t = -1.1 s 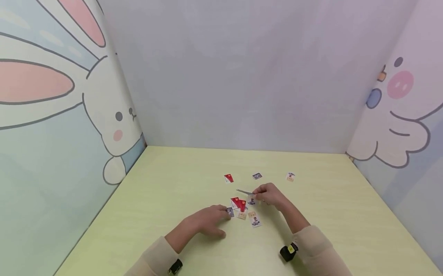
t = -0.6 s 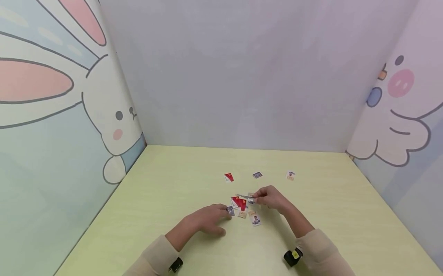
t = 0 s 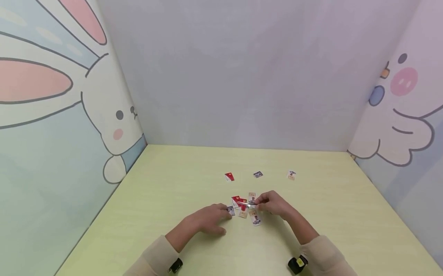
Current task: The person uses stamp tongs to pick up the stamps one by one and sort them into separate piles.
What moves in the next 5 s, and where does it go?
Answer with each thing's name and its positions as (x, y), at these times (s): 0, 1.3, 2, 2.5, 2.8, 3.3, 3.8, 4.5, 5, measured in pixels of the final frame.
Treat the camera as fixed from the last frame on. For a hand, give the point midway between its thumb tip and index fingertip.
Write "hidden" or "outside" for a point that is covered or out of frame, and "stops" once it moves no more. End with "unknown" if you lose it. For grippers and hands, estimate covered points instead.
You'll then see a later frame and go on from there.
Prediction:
metal stamp tongs: (249, 205) (245, 212) (244, 213) (244, 213) (248, 211) (254, 207) (260, 201) (263, 195) (266, 189)
dark blue stamp: (231, 210) (231, 210) (231, 210) (230, 211) (234, 209) (240, 203) (246, 196) (250, 189) (255, 182)
left hand: (228, 229) (228, 229) (228, 229) (224, 225) (228, 227) (238, 228) (243, 229) (249, 223) (251, 215)
right hand: (257, 209) (252, 216) (250, 216) (253, 216) (257, 214) (263, 210) (268, 206) (272, 199) (274, 193)

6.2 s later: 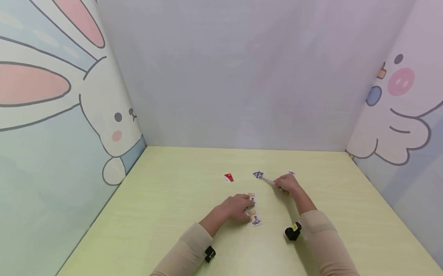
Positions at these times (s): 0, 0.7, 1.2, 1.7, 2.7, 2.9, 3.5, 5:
metal stamp tongs: (270, 182) (273, 185) (269, 192) (267, 198) (265, 202) (265, 202) (268, 201) (292, 195)
white portrait stamp: (252, 199) (252, 199) (252, 199) (252, 199) (252, 199) (252, 198) (254, 197) (277, 189)
left hand: (253, 215) (254, 215) (254, 216) (254, 216) (254, 216) (254, 217) (252, 217) (237, 225)
right hand: (277, 186) (281, 190) (279, 198) (276, 202) (275, 206) (276, 206) (279, 206) (301, 200)

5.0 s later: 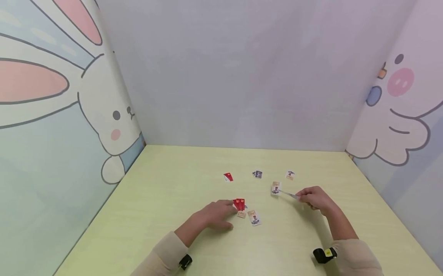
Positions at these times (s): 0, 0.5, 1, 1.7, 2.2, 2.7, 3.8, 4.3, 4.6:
metal stamp tongs: (291, 195) (295, 191) (301, 187) (304, 184) (303, 185) (303, 187) (290, 196) (282, 197) (277, 199)
white portrait stamp: (276, 189) (280, 184) (287, 178) (292, 176) stops
right hand: (300, 200) (305, 197) (309, 193) (312, 191) (312, 191) (313, 196) (300, 202) (292, 203) (286, 205)

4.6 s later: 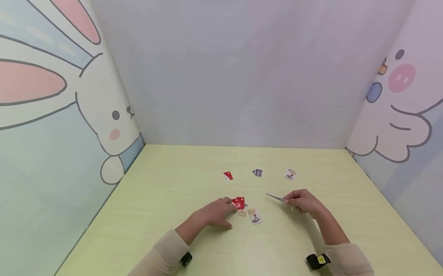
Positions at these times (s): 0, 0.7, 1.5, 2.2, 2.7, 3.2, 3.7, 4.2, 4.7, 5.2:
metal stamp tongs: (277, 198) (266, 201) (255, 201) (250, 204) (251, 206) (252, 203) (255, 197) (253, 191) (252, 187) (248, 184)
red and white stamp: (236, 202) (236, 202) (236, 202) (236, 202) (236, 202) (237, 201) (239, 194) (238, 188) (237, 183) (234, 181)
left hand: (235, 224) (235, 224) (235, 223) (235, 222) (235, 224) (235, 222) (239, 226) (243, 229) (243, 222) (243, 223)
right hand: (287, 203) (275, 205) (263, 205) (258, 207) (258, 208) (261, 206) (263, 200) (262, 194) (259, 190) (256, 187)

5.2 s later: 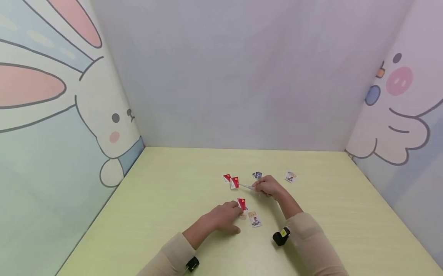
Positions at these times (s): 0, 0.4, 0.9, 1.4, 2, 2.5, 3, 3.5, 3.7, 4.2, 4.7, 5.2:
metal stamp tongs: (248, 186) (244, 184) (243, 184) (244, 185) (249, 185) (252, 193) (255, 200) (257, 206) (256, 206) (255, 206) (254, 207) (256, 203)
right hand: (255, 190) (251, 187) (250, 187) (250, 189) (256, 190) (261, 198) (264, 204) (267, 210) (267, 210) (264, 210) (264, 210) (265, 207)

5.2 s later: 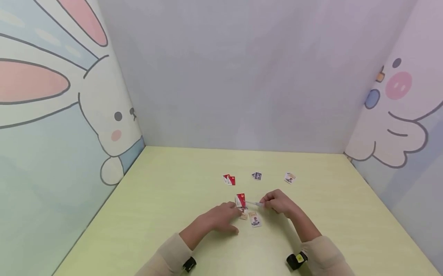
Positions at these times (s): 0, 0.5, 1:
metal stamp tongs: (255, 203) (253, 197) (252, 192)
red and white stamp: (240, 200) (239, 193) (238, 188)
right hand: (264, 207) (261, 201) (260, 196)

